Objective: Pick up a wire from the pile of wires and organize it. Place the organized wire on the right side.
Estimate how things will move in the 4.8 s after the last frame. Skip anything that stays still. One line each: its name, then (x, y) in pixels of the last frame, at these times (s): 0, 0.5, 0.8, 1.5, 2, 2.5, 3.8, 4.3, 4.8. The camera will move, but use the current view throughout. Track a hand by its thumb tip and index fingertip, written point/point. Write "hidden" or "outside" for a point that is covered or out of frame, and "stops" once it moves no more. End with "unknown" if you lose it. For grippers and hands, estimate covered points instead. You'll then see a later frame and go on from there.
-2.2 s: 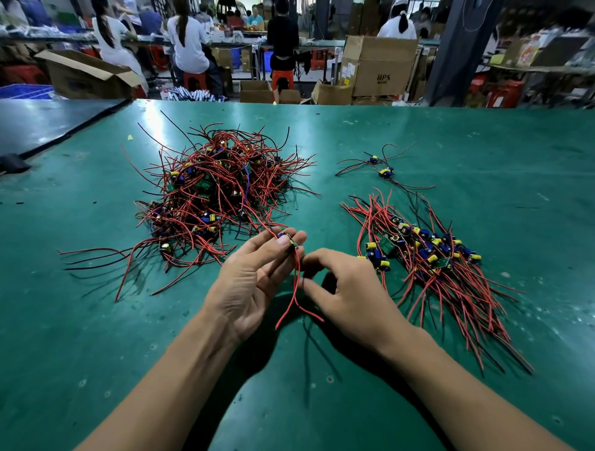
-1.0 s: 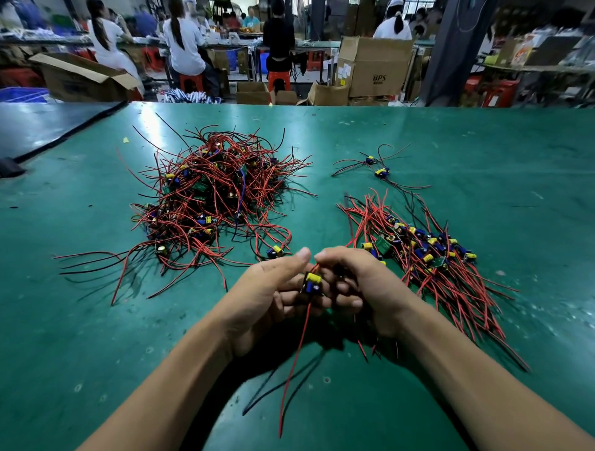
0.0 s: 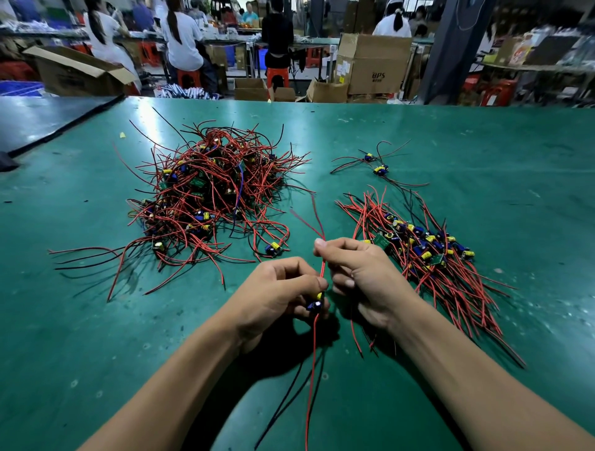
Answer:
small circuit board with red and black wires: (316, 302) (309, 299) (301, 301) (313, 305) (295, 307) (298, 308) (303, 306) (291, 300) (295, 281)
left hand: (325, 284)/(317, 286) (320, 266)/(327, 273) (320, 270)/(321, 280) (324, 270)/(328, 280) (317, 266)/(317, 277) (324, 272)/(322, 280) (325, 276)/(325, 285) (265, 222)/(302, 243) (241, 219)/(287, 229)
right hand: (317, 242)/(325, 252) (311, 241)/(318, 256) (305, 253)/(297, 253) (321, 230)/(323, 257) (305, 245)/(298, 259) (326, 227)/(334, 253) (344, 225)/(336, 248) (360, 200)/(337, 225) (278, 285)/(289, 261)

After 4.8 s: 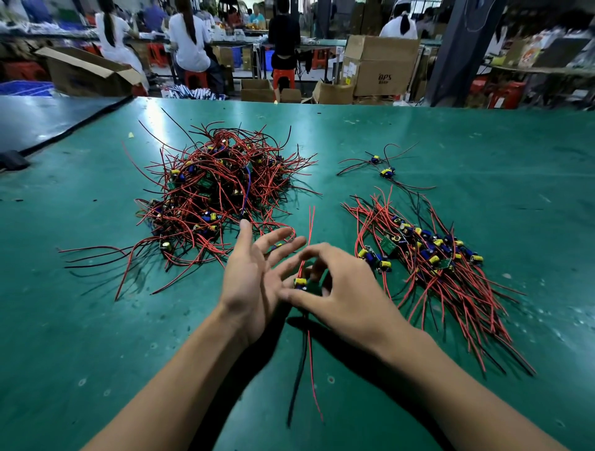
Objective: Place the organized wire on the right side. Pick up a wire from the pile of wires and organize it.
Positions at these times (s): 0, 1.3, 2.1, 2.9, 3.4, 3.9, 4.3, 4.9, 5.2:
small circuit board with red and black wires: hidden (319, 265) (326, 268) (321, 295) (320, 293) (313, 292) (310, 302) (306, 295) (312, 297)
left hand: (248, 221)/(294, 231) (317, 265)/(312, 258) (335, 297)/(335, 264) (323, 278)/(330, 284) (324, 274)/(332, 282) (323, 263)/(324, 277) (325, 269)/(332, 282) (328, 260)/(335, 273) (335, 264)/(342, 280)
right hand: (284, 288)/(296, 263) (317, 239)/(323, 263) (326, 235)/(322, 260) (322, 241)/(322, 262) (333, 229)/(317, 250) (319, 246)/(323, 247) (327, 237)/(340, 250) (324, 231)/(310, 239) (334, 225)/(336, 247)

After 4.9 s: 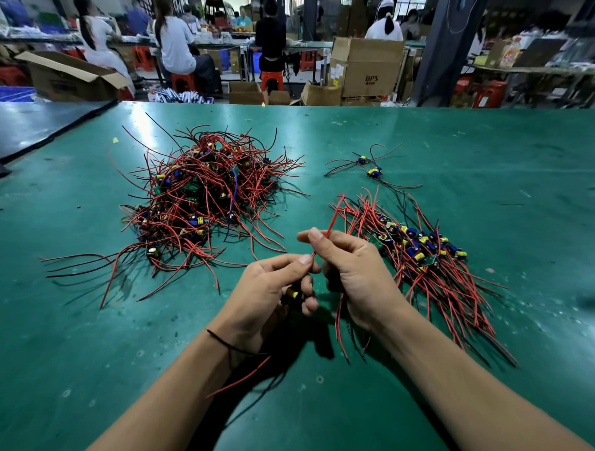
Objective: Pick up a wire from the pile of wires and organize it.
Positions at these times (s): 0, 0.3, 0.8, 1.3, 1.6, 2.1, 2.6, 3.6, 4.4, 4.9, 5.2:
small circuit board with red and black wires: (293, 295) (300, 297) (293, 301) (289, 298) (289, 296) (290, 301) (286, 291) (316, 219) (316, 287) (306, 291) (309, 301)
left hand: (314, 259)/(321, 272) (322, 264)/(329, 279) (309, 268)/(320, 279) (308, 267)/(315, 283) (310, 266)/(318, 282) (310, 272)/(317, 289) (292, 254)/(300, 263) (303, 257)/(303, 252) (322, 286)/(311, 275) (310, 273)/(311, 281) (316, 282)/(313, 288)
right hand: (309, 232)/(297, 240) (320, 225)/(323, 247) (316, 232)/(323, 254) (312, 241)/(313, 252) (333, 223)/(336, 235) (355, 215)/(340, 248) (342, 214)/(327, 239) (328, 222)/(324, 243) (308, 245)/(314, 266) (294, 258)/(300, 265) (308, 244)/(312, 264)

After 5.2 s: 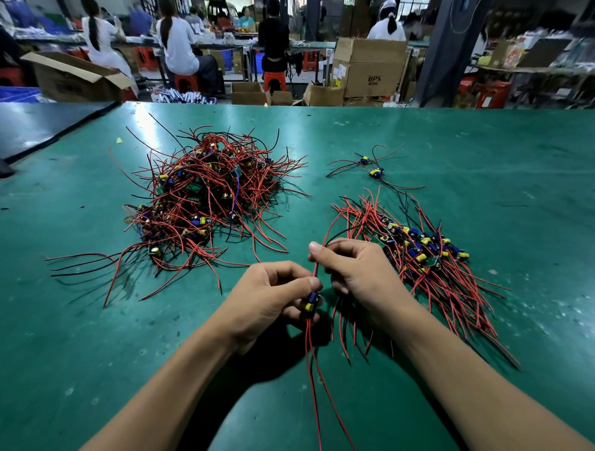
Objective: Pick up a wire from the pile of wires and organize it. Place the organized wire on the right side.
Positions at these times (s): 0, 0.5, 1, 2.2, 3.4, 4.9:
small circuit board with red and black wires: (311, 302) (308, 308) (300, 309) (284, 293) hidden hidden
left hand: (317, 283)/(315, 289) (319, 290)/(323, 289) (315, 278)/(316, 287) (288, 241)/(309, 265) (252, 232)/(288, 255) (277, 247)/(279, 247)
right hand: (310, 245)/(314, 265) (330, 233)/(333, 253) (304, 248)/(302, 272) (353, 203)/(318, 243) (310, 258)/(314, 250) (287, 269)/(291, 284)

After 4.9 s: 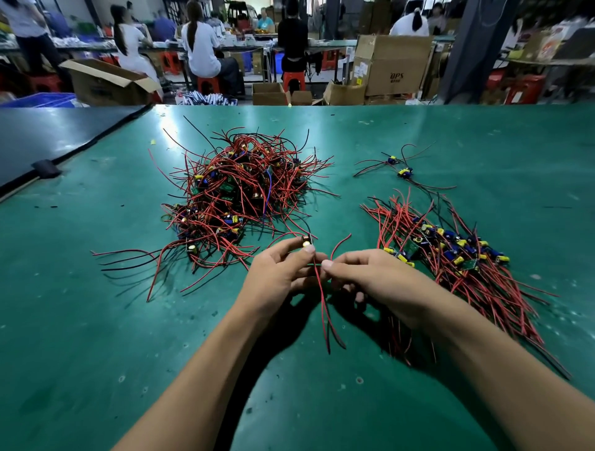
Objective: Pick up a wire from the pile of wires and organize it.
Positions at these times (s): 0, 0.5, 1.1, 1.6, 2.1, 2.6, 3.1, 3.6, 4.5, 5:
small circuit board with red and black wires: (308, 247) (326, 259) (348, 277) (351, 283) (341, 297) (340, 302) (333, 314) (330, 310) (322, 291) (306, 256)
left hand: (312, 247)/(313, 246) (333, 272)/(324, 257) (349, 294)/(346, 271) (348, 270)/(354, 278) (347, 273)/(353, 281) (351, 280)/(353, 286) (346, 269)/(356, 281) (348, 271)/(352, 282) (317, 246)/(324, 254) (285, 235)/(289, 239)
right hand: (322, 269)/(327, 284) (359, 251)/(358, 256) (343, 250)/(346, 259) (343, 244)/(349, 262) (333, 253)/(337, 268) (368, 224)/(349, 246) (336, 245)/(323, 269) (369, 225)/(346, 242) (350, 242)/(331, 256) (310, 276)/(327, 285)

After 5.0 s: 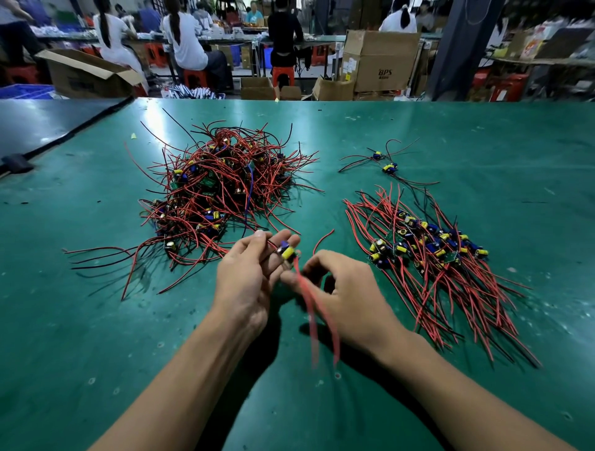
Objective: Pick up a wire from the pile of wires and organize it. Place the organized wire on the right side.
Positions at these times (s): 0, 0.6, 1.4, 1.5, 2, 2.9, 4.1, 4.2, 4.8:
small circuit board with red and black wires: (286, 252) (310, 249) (328, 292) (324, 294) (324, 311) (315, 307) (383, 243) hidden hidden
left hand: (265, 230)/(268, 235) (306, 238)/(319, 253) (331, 272)/(339, 282) (330, 274)/(339, 284) (336, 295)/(340, 303) (331, 293)/(335, 300) (290, 231)/(318, 253) (293, 235)/(314, 254) (262, 233)/(263, 230)
right hand: (289, 271)/(306, 281) (329, 241)/(325, 253) (318, 247)/(323, 266) (320, 244)/(323, 266) (368, 212)/(359, 233) (376, 211)/(360, 237) (361, 233)/(370, 219) (336, 247)/(341, 235) (257, 203)/(262, 199)

